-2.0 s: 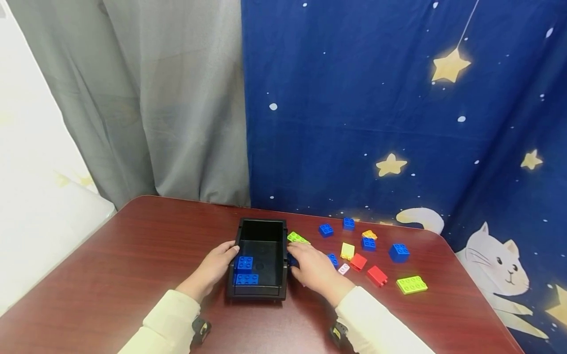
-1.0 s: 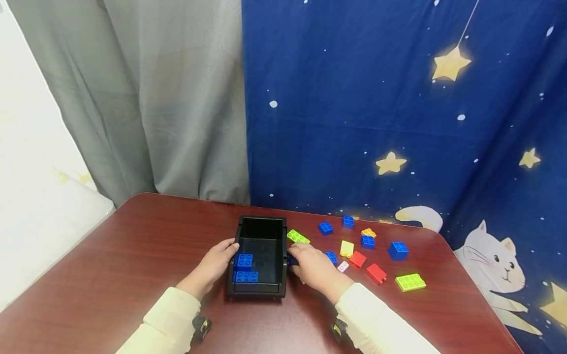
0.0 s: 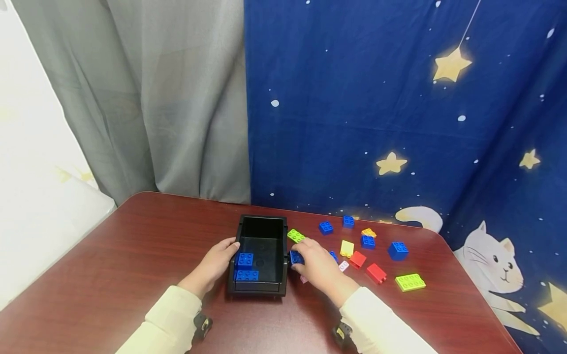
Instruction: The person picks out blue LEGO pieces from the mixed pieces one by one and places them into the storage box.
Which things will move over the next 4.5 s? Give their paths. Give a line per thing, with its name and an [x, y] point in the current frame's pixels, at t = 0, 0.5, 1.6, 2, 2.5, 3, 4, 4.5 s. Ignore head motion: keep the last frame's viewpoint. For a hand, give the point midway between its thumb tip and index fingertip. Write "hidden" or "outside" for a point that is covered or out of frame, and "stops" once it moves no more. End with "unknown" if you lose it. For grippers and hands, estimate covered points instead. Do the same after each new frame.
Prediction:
tall blue square LEGO brick: [297, 257] [298, 249] [289, 234] [276, 233] [262, 234] [254, 235] [247, 241] [246, 243]
right hand: [286, 260] [291, 250] [282, 236] [269, 234] [254, 235] [246, 236] [238, 243] [238, 243]

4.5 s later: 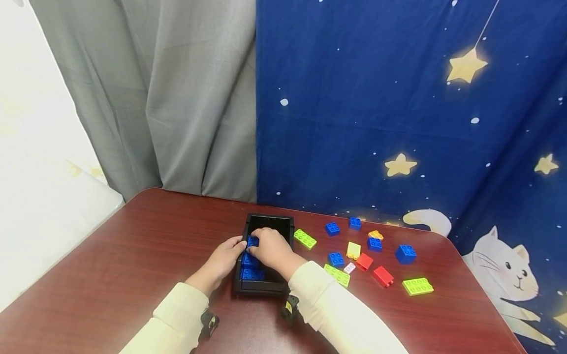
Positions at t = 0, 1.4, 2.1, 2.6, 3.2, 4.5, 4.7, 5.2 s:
right hand: [244, 243] [243, 245] [243, 245] [242, 244] [245, 241] [278, 236] [285, 237] [302, 239]

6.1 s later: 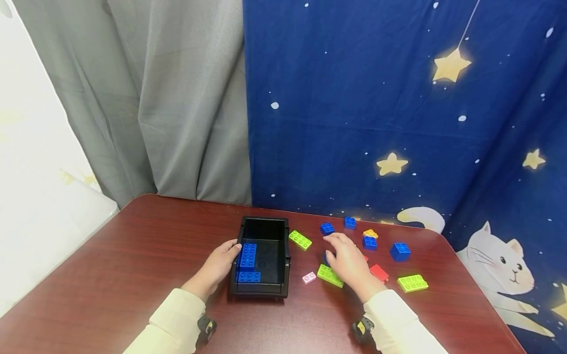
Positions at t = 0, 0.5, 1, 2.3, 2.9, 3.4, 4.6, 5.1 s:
blue square LEGO brick: [327, 259] [327, 259] [330, 258] [327, 254] [326, 245] [313, 230] [259, 226] [251, 226]
right hand: [320, 246] [323, 255] [323, 259] [321, 259] [320, 248] [307, 230] [255, 226] [247, 227]

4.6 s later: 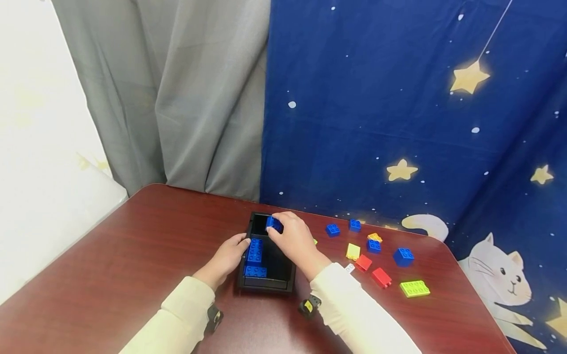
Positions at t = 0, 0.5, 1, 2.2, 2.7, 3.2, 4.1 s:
blue square LEGO brick: [274, 224] [266, 224] [260, 227] [259, 232] [257, 236] stops
right hand: [264, 223] [256, 224] [252, 226] [250, 234] stops

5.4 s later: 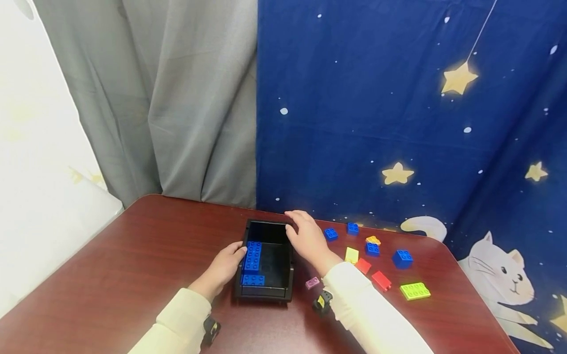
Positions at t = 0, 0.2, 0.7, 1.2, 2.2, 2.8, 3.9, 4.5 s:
small blue square LEGO brick: [330, 234] [330, 234] hidden hidden [327, 233] [328, 235] [317, 230] [301, 236]
right hand: [280, 220] [290, 221] [311, 224] [322, 228] [326, 236] [325, 236] [310, 230] [294, 236]

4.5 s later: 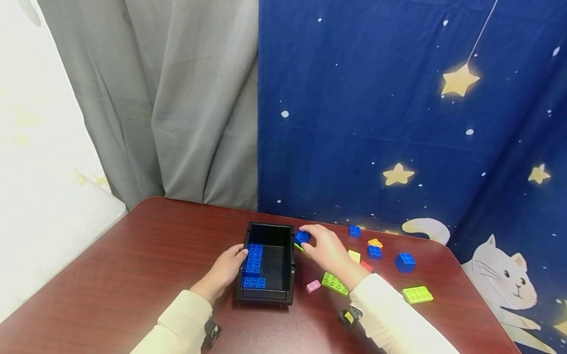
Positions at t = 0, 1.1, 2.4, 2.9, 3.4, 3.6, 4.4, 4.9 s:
small blue square LEGO brick: [302, 238] [281, 258] [269, 280] [266, 281] stops
right hand: [295, 238] [273, 258] [262, 282] [261, 284] stops

